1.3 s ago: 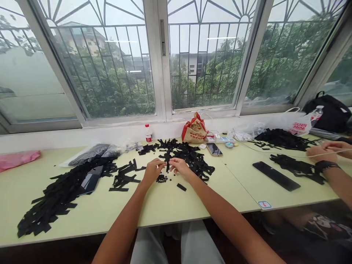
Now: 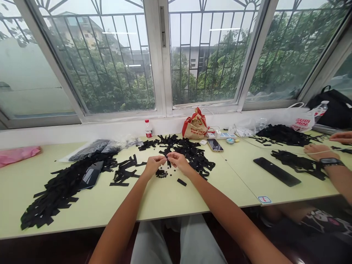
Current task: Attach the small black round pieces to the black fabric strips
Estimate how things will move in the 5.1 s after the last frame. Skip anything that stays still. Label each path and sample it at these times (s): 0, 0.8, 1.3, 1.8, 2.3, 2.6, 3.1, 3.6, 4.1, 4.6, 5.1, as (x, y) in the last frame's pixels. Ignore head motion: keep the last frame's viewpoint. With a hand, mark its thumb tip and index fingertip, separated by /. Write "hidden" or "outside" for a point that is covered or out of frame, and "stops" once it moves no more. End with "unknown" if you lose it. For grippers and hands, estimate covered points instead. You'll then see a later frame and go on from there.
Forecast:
left hand: (166, 159)/(166, 162) (166, 159)/(166, 164) (166, 158)/(166, 164) (166, 159)/(165, 163) (167, 159)/(165, 163) (166, 158)/(166, 163) (167, 159)/(166, 162) (167, 159)/(165, 154) (166, 160)/(167, 158) (166, 161)/(169, 159) (166, 161)/(168, 161)

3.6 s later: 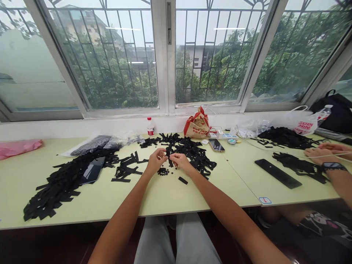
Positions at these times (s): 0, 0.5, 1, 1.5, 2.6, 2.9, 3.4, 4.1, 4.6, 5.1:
left hand: (168, 157)/(167, 152) (167, 158)/(169, 156) (168, 159)/(170, 157) (168, 159)/(170, 159) (165, 161)/(167, 163) (159, 161)/(165, 161) (169, 164)/(170, 166) (166, 159)/(167, 160) stops

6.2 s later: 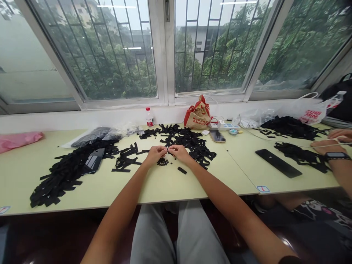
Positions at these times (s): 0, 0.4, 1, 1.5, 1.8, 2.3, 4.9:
left hand: (169, 150)/(167, 153) (169, 150)/(167, 152) (108, 155)/(97, 154) (105, 157)/(89, 159) (104, 157)/(89, 159) (157, 158)/(155, 153) unknown
right hand: (169, 150)/(168, 152) (169, 149)/(168, 152) (173, 145)/(173, 148) (174, 145)/(174, 147) (174, 145)/(173, 147) (177, 148)/(176, 149) (176, 141)/(173, 144)

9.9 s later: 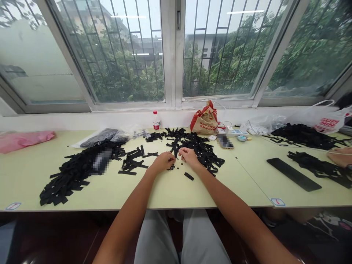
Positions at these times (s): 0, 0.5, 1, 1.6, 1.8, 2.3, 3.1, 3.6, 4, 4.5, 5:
left hand: (175, 160)/(176, 162) (174, 160)/(174, 162) (174, 152)/(172, 156) (174, 151)/(174, 154) (174, 152)/(175, 155) (174, 151)/(172, 155) (174, 153)/(175, 155) (171, 159)/(172, 159) (175, 153)/(174, 152) (176, 154)/(175, 154) (175, 153)/(175, 155)

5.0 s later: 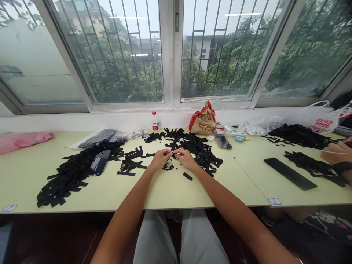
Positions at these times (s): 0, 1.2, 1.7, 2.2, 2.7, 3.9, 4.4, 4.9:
right hand: (175, 154)/(173, 154) (173, 156)/(174, 161) (173, 154)/(175, 160) (173, 154)/(177, 160) (175, 154)/(174, 159) stops

